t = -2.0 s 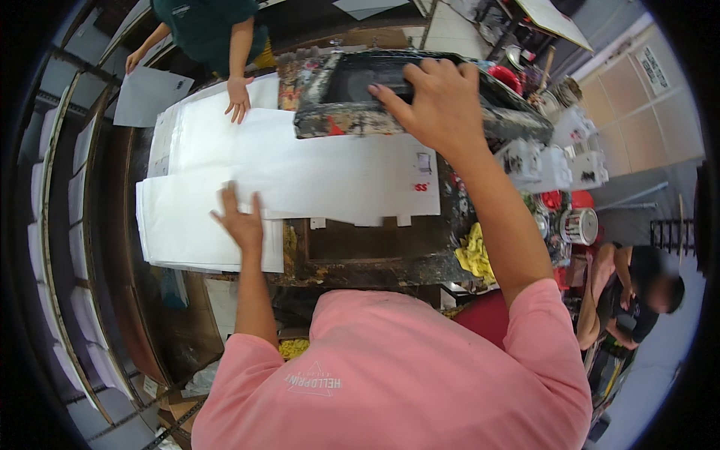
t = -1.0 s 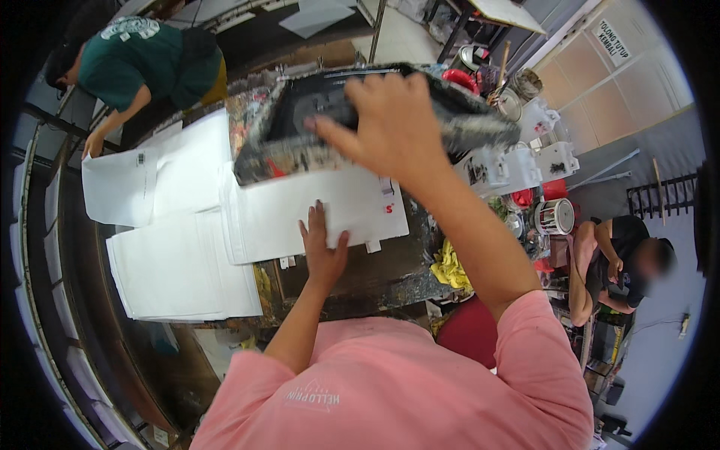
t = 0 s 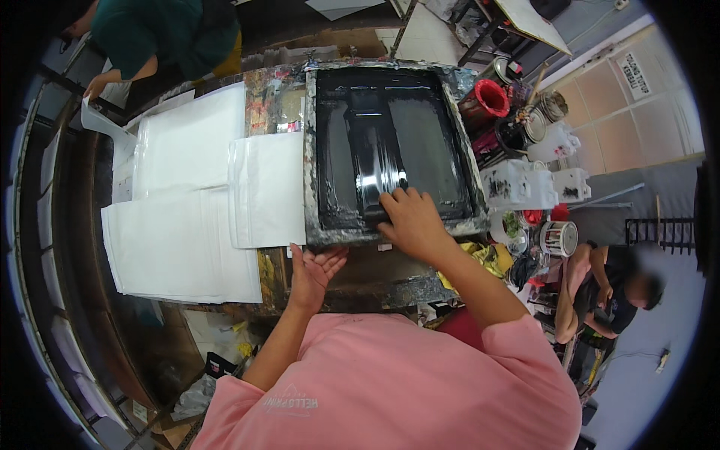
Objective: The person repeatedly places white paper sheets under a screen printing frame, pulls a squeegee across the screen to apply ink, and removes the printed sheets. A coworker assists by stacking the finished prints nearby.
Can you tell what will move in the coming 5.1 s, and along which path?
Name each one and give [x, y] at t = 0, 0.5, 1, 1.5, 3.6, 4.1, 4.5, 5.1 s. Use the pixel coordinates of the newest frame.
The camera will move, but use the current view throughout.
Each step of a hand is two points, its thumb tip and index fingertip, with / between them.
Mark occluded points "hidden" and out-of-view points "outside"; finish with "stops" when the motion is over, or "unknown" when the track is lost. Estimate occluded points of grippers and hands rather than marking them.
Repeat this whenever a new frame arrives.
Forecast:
ink-stained screen printing frame: [389, 150] [400, 107] [394, 105] [405, 110] [393, 103] [395, 116] [402, 109] [412, 113]
small black squeegee: [394, 202] [407, 97] [404, 88] [406, 93] [419, 80] [401, 108] [405, 89] [397, 89]
white sheet: [273, 189] [273, 189] [313, 190] [92, 143] stops
white sheet: hidden hidden hidden [338, 192] [338, 192] [275, 200] [75, 203] [75, 203]
left hand: [287, 242]/[324, 241] [308, 250]/[273, 225] [272, 215]/[240, 197] [366, 236]/[367, 213] [314, 252]/[274, 230] [224, 224]/[198, 209] [359, 232]/[348, 206] [364, 227]/[357, 203]
right hand: [381, 218]/[386, 194] [373, 96]/[415, 86] [373, 91]/[415, 81] [370, 96]/[413, 83] [378, 80]/[420, 69] [368, 110]/[412, 97] [370, 96]/[414, 77] [362, 91]/[403, 77]

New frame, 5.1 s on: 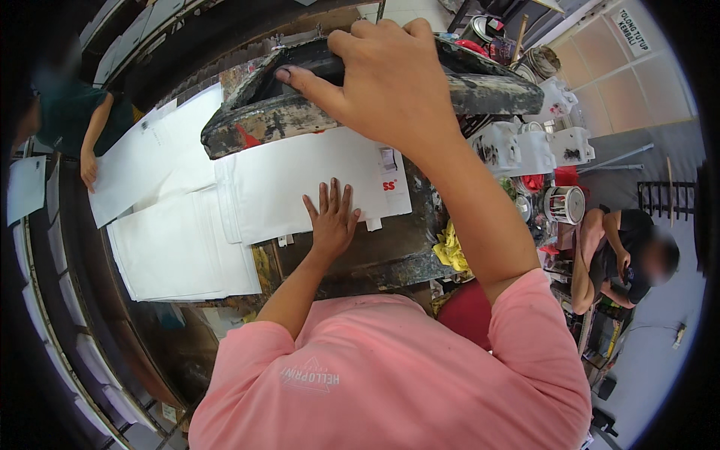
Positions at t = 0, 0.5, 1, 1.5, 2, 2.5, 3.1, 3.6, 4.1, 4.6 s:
ink-stained screen printing frame: [366, 90] [360, 91] [368, 130] [367, 135] [374, 115] [384, 64] [369, 88] [339, 70] [365, 87] [364, 130]
small black squeegee: [332, 70] [344, 65] [373, 182] [350, 125] [367, 176] [341, 58] [335, 85] [333, 36] [333, 66] [352, 94]
white sheet: [315, 186] [315, 186] [315, 186] [315, 186] [315, 186] [315, 186] [279, 207] [74, 292] stops
left hand: [354, 210]/[345, 187] [367, 218]/[355, 191] [247, 235]/[299, 225] [288, 229]/[322, 234] [243, 240]/[288, 220] [297, 237]/[265, 226] [218, 224]/[199, 219] [356, 215]/[351, 192] [330, 211]/[313, 174] [286, 235]/[319, 232]
right hand: [290, 83]/[342, 56] [299, 69]/[358, 55] [367, 192]/[363, 166] [352, 137]/[344, 124] [333, 200]/[356, 167] [288, 73]/[341, 53] [290, 97]/[338, 72] [288, 48]/[326, 17] [294, 88]/[336, 50] [355, 106]/[344, 91]

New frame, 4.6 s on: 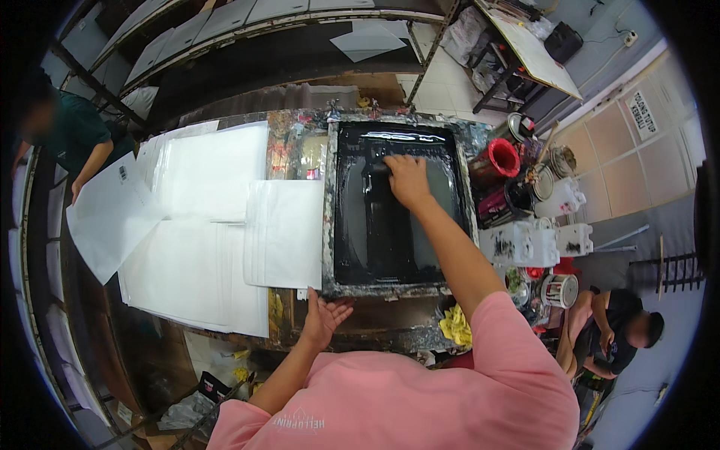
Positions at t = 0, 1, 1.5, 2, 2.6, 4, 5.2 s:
ink-stained screen printing frame: [398, 206] [398, 206] [398, 206] [423, 176] [421, 162] [418, 189] [406, 186]
small black squeegee: [391, 166] [386, 259] [395, 247] [420, 190] [422, 144] [406, 217] [404, 227]
white sheet: [286, 234] [286, 234] [286, 234] [286, 234] [339, 231] [79, 319] [79, 319]
left hand: [307, 286]/[335, 288] [309, 277]/[331, 286] [309, 281]/[326, 284] [324, 281]/[294, 254] [304, 249]/[279, 227] [332, 276]/[325, 249] [305, 266]/[334, 245]
right hand: [391, 178]/[385, 162] [384, 261]/[379, 244] [384, 254]/[388, 235] [385, 186]/[422, 172] [386, 143]/[426, 137] [384, 217]/[410, 189] [382, 234]/[406, 211]

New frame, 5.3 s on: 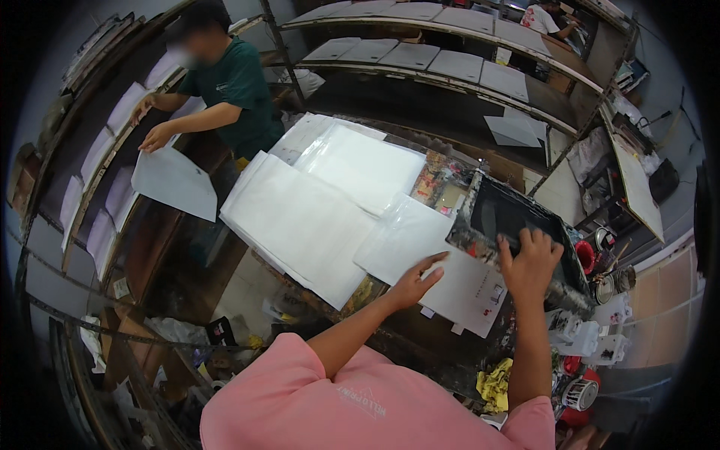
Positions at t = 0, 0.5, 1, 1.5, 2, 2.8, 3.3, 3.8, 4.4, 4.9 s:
ink-stained screen printing frame: [526, 242] [538, 224] [529, 237] [534, 231] [532, 232] [520, 241] [494, 263] [494, 263] [533, 231] [535, 233]
small black squeegee: [518, 250] [546, 204] [524, 223] [534, 205] [523, 211] [516, 230] [463, 316] [484, 283] [535, 217] [533, 218]
white sheet: [428, 261] [450, 248] [386, 238] [187, 239] stops
white sheet: hidden hidden [481, 269] [481, 269] [481, 269] [481, 269] [481, 269] [481, 269] [481, 269] [453, 254]
left hand: [436, 272]/[438, 256] [427, 296]/[411, 262] [333, 241]/[323, 223] [452, 318]/[458, 298] [458, 307]/[464, 292] [450, 292]/[455, 265] [401, 284]/[415, 307] [406, 291]/[419, 304] [402, 303]/[384, 270] [371, 252]/[360, 230]
right hand: [502, 241]/[522, 237] [528, 193]/[547, 201] [509, 213]/[530, 217] [518, 197]/[539, 201] [509, 203]/[529, 207] [502, 229]/[526, 220] [460, 320]/[463, 302] [478, 289]/[482, 276] [520, 208]/[540, 214] [519, 205]/[538, 213]

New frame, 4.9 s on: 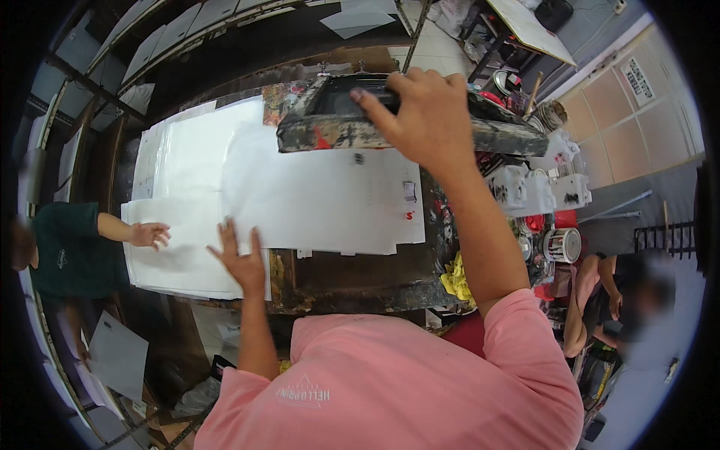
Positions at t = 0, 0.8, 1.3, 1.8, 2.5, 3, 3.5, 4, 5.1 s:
ink-stained screen printing frame: [405, 116] [392, 113] [397, 150] [389, 163] [395, 140] [397, 110] [406, 125] [403, 122] [391, 164]
small black squeegee: [389, 100] [402, 84] [391, 169] [383, 185] [399, 157] [411, 88] [392, 110] [398, 105] [385, 196]
white sheet: [313, 197] [130, 352] [130, 352] [130, 352] [130, 352] [130, 352] [130, 352] [130, 352] hidden
white sheet: hidden [291, 198] [291, 198] [291, 198] [291, 198] [327, 196] [250, 207] [142, 360] [142, 360]
left hand: [254, 230]/[230, 217] [380, 241]/[376, 219] [269, 226]/[314, 205] [307, 243]/[339, 252] [289, 221]/[320, 198] [329, 244]/[291, 223] [248, 227]/[225, 217] [373, 243]/[373, 222] [312, 242]/[334, 255]
right hand: [359, 97]/[396, 91] [369, 88]/[394, 72] [377, 180]/[392, 151] [385, 193]/[378, 177] [372, 165]/[397, 148] [382, 86]/[411, 78] [365, 111]/[397, 102] [368, 109]/[404, 101] [383, 204]/[377, 189]

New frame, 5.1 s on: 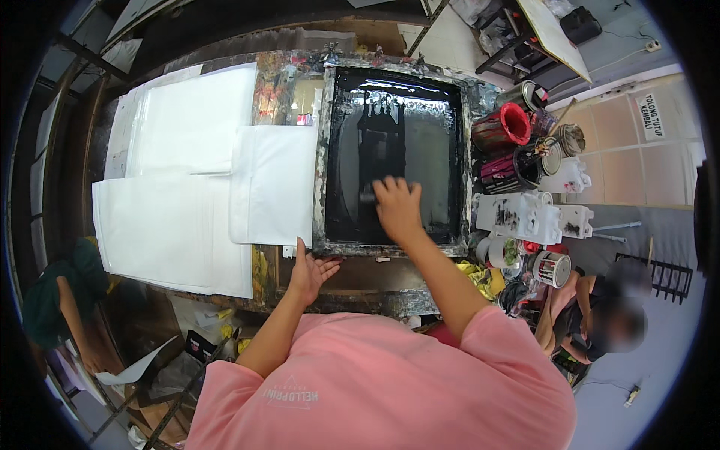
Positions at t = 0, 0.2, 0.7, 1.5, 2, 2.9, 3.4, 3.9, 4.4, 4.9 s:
ink-stained screen printing frame: [394, 160] [394, 160] [436, 155] [435, 128] [443, 138] [446, 138] [429, 147] [396, 157] stops
small black squeegee: [384, 193] [386, 129] [425, 172] [450, 105] [444, 118] [446, 104] [414, 148] [401, 93] [395, 139] [390, 223]
white sheet: [276, 186] [276, 186] [276, 186] [276, 186] [309, 205] [70, 299] stops
left hand: [298, 236]/[319, 246] [302, 234]/[325, 243] [271, 239]/[313, 208] [302, 236]/[264, 215] [258, 223]/[220, 210] [371, 239]/[369, 213] [322, 238]/[324, 199] [296, 241]/[318, 247] [303, 244]/[328, 247] [290, 231]/[324, 234]
right hand: [380, 202]/[377, 185] [385, 145]/[380, 131] [388, 176]/[424, 156] [414, 95]/[452, 95] [406, 115]/[444, 105] [408, 102]/[450, 90] [396, 162]/[426, 131] [396, 105]/[388, 89] [392, 151]/[388, 132] [388, 232]/[382, 215]

